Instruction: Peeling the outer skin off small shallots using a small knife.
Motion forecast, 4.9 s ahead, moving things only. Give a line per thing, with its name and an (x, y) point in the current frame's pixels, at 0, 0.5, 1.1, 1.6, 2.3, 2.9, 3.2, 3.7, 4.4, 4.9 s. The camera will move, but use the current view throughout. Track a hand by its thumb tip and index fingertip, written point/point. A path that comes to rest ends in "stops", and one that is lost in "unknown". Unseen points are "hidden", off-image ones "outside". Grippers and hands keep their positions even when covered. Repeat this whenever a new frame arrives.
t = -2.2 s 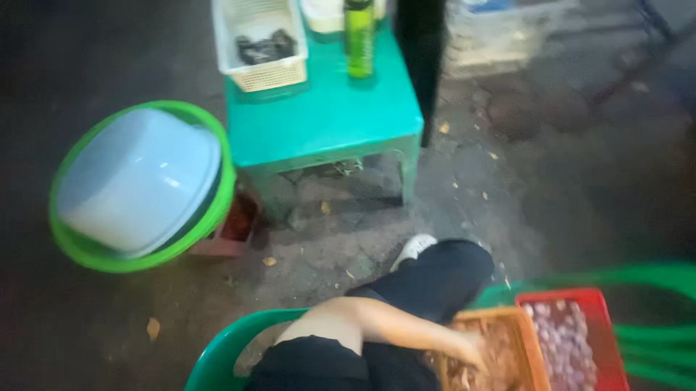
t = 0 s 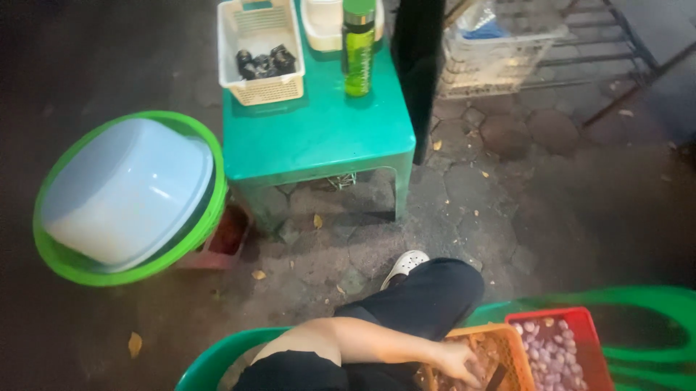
small shallot: hidden hidden outside (527, 390) outside outside outside outside outside outside
left hand: outside/(477, 386) outside outside/(530, 388) outside/(530, 386) outside/(534, 390) outside outside outside outside/(522, 390) outside

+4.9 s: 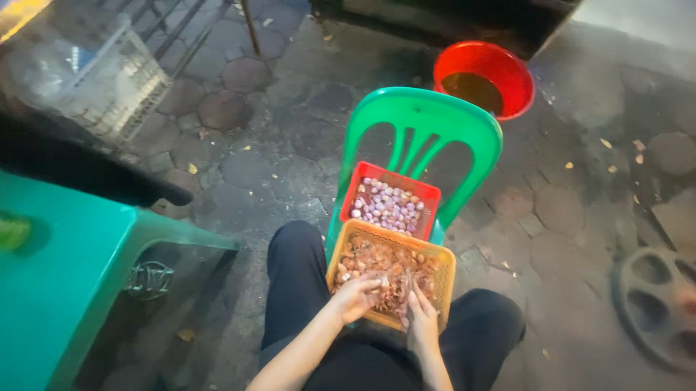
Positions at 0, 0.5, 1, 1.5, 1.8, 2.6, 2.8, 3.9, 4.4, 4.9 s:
small knife: (410, 291) (391, 293) (409, 290) (401, 275) (415, 278) (420, 280) (427, 283) (420, 283) (410, 286) (409, 290)
small shallot: (382, 282) (380, 285) (384, 275) (390, 270) (400, 267) (404, 267) (399, 265) stops
left hand: (377, 281)/(383, 274) (377, 282)/(382, 279) (384, 277)/(385, 268) (394, 272)/(395, 262) (403, 277)/(397, 263) (397, 272)/(396, 263) (394, 268)/(395, 263) stops
right hand: (407, 296)/(406, 280) (395, 303)/(390, 286) (412, 294)/(408, 297) (401, 293)/(407, 265) (417, 284)/(416, 263) (421, 287)/(419, 266) (427, 285)/(427, 265) (417, 291)/(416, 268) stops

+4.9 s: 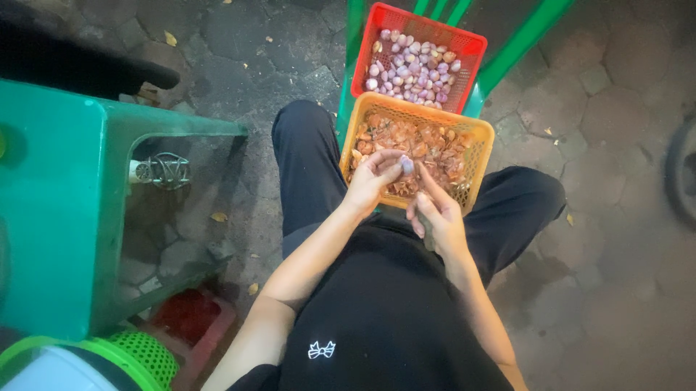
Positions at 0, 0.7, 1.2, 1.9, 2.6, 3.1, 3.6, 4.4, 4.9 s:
small knife: (420, 191) (422, 187) (419, 180) (429, 179) (424, 186) (433, 193) (434, 189) (427, 173) (432, 175)
left hand: (397, 166)/(403, 155) (402, 167)/(410, 152) (403, 167)/(413, 156) (403, 168)/(415, 158) (404, 170)/(407, 152) (379, 111)/(377, 94) (383, 124)/(380, 122) (418, 163)/(417, 157) (423, 168)/(421, 164)
right hand: (425, 193)/(424, 164) (424, 194)/(425, 162) (426, 190)/(428, 160) (431, 188)/(425, 162) (427, 196)/(424, 166) (435, 193)/(431, 179) (432, 181)/(428, 174) (427, 195)/(443, 159) (429, 191)/(437, 166)

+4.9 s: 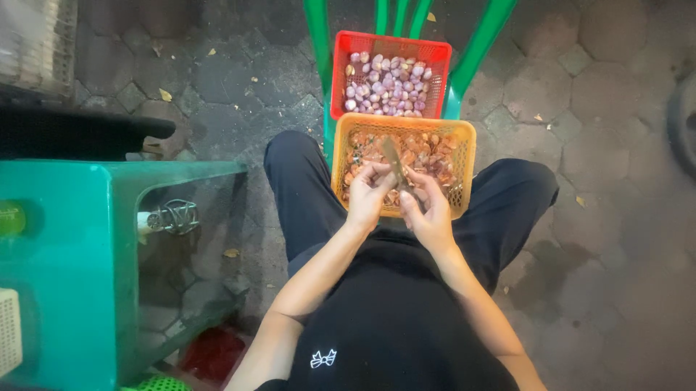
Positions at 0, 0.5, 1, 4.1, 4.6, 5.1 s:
small knife: (402, 179) (408, 180) (417, 185) (418, 196) (412, 198) (400, 210)
small shallot: (393, 177) (399, 177) (386, 171) (390, 200) stops
left hand: (395, 174)/(393, 171) (388, 176)/(401, 169) (382, 173)/(389, 163) (389, 204)/(386, 196) (390, 202)/(392, 195) (388, 202)/(392, 194)
right hand: (402, 196)/(406, 170) (416, 188)/(408, 179) (421, 187)/(414, 174) (426, 215)/(416, 199) (409, 212)/(398, 190) (413, 227)/(396, 209)

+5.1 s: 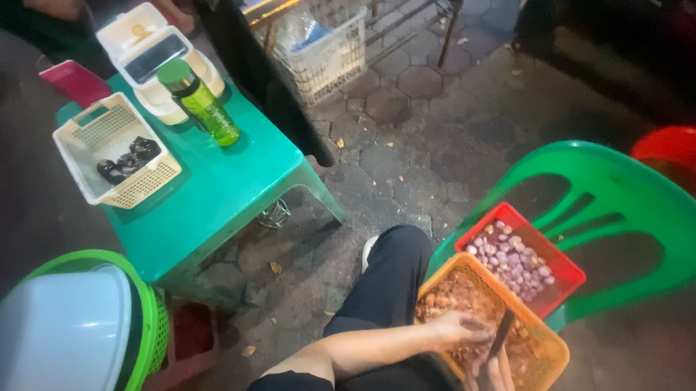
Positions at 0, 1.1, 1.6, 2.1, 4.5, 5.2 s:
small knife: (495, 348) (527, 347) (536, 364) (527, 372) hidden (521, 323)
small shallot: (485, 331) (514, 312) hidden hidden hidden hidden
small shallot: hidden hidden hidden hidden (487, 339) (509, 313)
left hand: (484, 333)/(491, 331) (509, 317)/(518, 307) (522, 266)/(529, 255) (488, 303)/(491, 281) (494, 330)/(497, 330) (516, 313)/(515, 311)
right hand: (498, 372)/(490, 344) (524, 351)/(534, 327) (537, 364)/(541, 350) (529, 369)/(535, 356) unknown

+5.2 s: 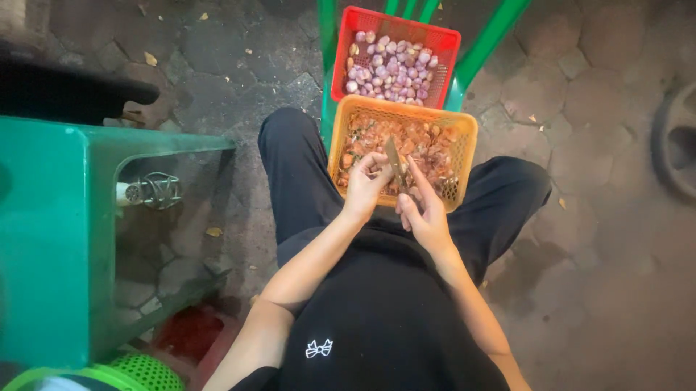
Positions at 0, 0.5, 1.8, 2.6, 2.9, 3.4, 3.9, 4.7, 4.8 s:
small knife: (399, 176) (404, 170) (412, 177) (412, 176) (411, 182) (429, 177) (421, 178) (408, 185) (414, 185)
left hand: (393, 166)/(392, 164) (396, 167)/(395, 167) (390, 162)/(399, 156) (392, 163)/(402, 163) (397, 167)/(406, 166) (394, 169)/(399, 153) (398, 173)/(399, 156) stops
right hand: (402, 198)/(412, 161) (404, 189)/(409, 168) (421, 183)/(411, 168) (414, 192)/(411, 168) (418, 191)/(409, 169) (434, 184)/(435, 161) (420, 184)/(419, 158) (409, 193)/(411, 164) (414, 189)/(416, 161)

